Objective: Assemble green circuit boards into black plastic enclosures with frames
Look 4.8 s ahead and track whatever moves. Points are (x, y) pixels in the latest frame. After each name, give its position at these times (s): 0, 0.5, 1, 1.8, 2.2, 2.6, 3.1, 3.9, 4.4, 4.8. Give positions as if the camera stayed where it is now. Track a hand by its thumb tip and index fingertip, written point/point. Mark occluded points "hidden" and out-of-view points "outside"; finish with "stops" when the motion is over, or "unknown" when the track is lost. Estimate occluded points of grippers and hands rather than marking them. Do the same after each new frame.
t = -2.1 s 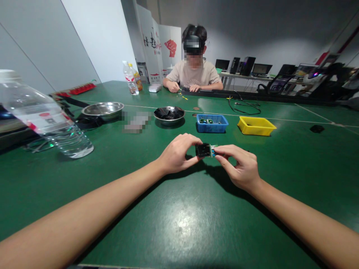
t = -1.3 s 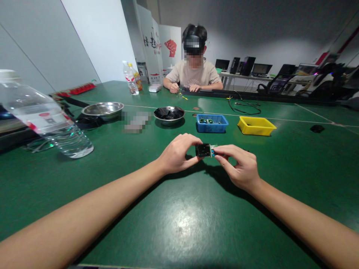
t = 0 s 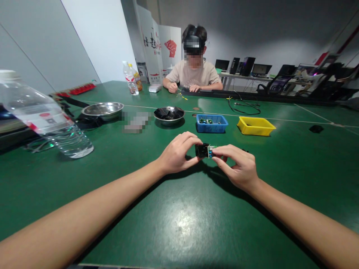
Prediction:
black plastic enclosure: (202, 150) (202, 152) (202, 152) (204, 154) (204, 154) (204, 155) (205, 157) (205, 156) (206, 157) (206, 154)
left hand: (201, 155)/(202, 146) (199, 156)/(203, 146) (199, 156)/(204, 146) (204, 159)/(206, 147) (203, 158)/(206, 147) (205, 160)/(208, 149) (205, 160)/(209, 149) (206, 161)/(210, 150) (209, 164)/(211, 151) (209, 164)/(208, 149)

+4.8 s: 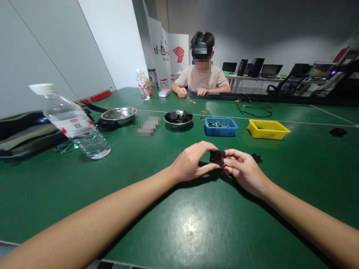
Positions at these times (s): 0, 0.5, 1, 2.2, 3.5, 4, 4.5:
black plastic enclosure: (217, 158) (216, 157) (216, 158) (208, 156) stops
black rectangular frame: hidden hidden hidden hidden (234, 155) (256, 138) (249, 147)
left hand: (220, 168)/(219, 152) (218, 165)/(219, 153) (218, 165)/(219, 155) (213, 163)/(216, 150) (205, 162)/(210, 150) stops
right hand: (223, 161)/(222, 157) (223, 162)/(223, 152) (219, 165)/(221, 151) (226, 157)/(223, 155) (234, 162)/(228, 153) (257, 138)/(254, 138) (253, 145)/(253, 146)

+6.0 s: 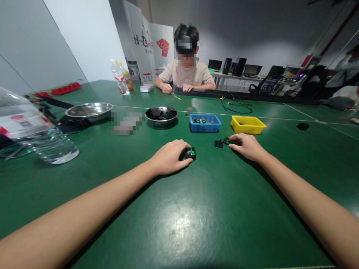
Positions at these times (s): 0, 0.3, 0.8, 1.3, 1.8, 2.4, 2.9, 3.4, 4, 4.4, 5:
black plastic enclosure: (190, 154) (191, 154) (194, 157) (193, 157) (193, 157) (193, 154) (194, 153) (196, 157) stops
green circuit board: (191, 153) (192, 154) (195, 157) (193, 157) (194, 156) (195, 154) (194, 152) (196, 156) stops
black rectangular frame: (231, 141) (230, 134) (210, 150) (206, 154) (208, 149) (210, 148) (207, 147) (208, 142) (200, 156) stops
left hand: (191, 160)/(191, 152) (193, 161)/(192, 151) (194, 165)/(196, 154) (194, 164)/(196, 152) (194, 163)/(196, 152) (186, 160)/(196, 146) (194, 159)/(191, 152) (193, 163)/(195, 155) (195, 167)/(197, 149) (195, 165)/(196, 154) (194, 165)/(194, 155)
right hand: (229, 145)/(227, 141) (230, 137)/(229, 135) (213, 144)/(210, 148) (210, 154)/(205, 147) (213, 151)/(211, 142) (215, 149)/(214, 141) (208, 158)/(210, 141) (212, 149)/(211, 140) (204, 164)/(200, 149) stops

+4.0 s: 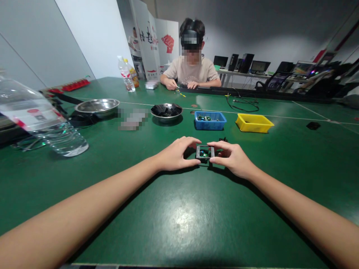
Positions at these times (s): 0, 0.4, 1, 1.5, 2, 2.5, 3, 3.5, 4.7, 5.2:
left hand: (200, 164)/(201, 145) (199, 162)/(201, 151) (199, 161)/(199, 152) stops

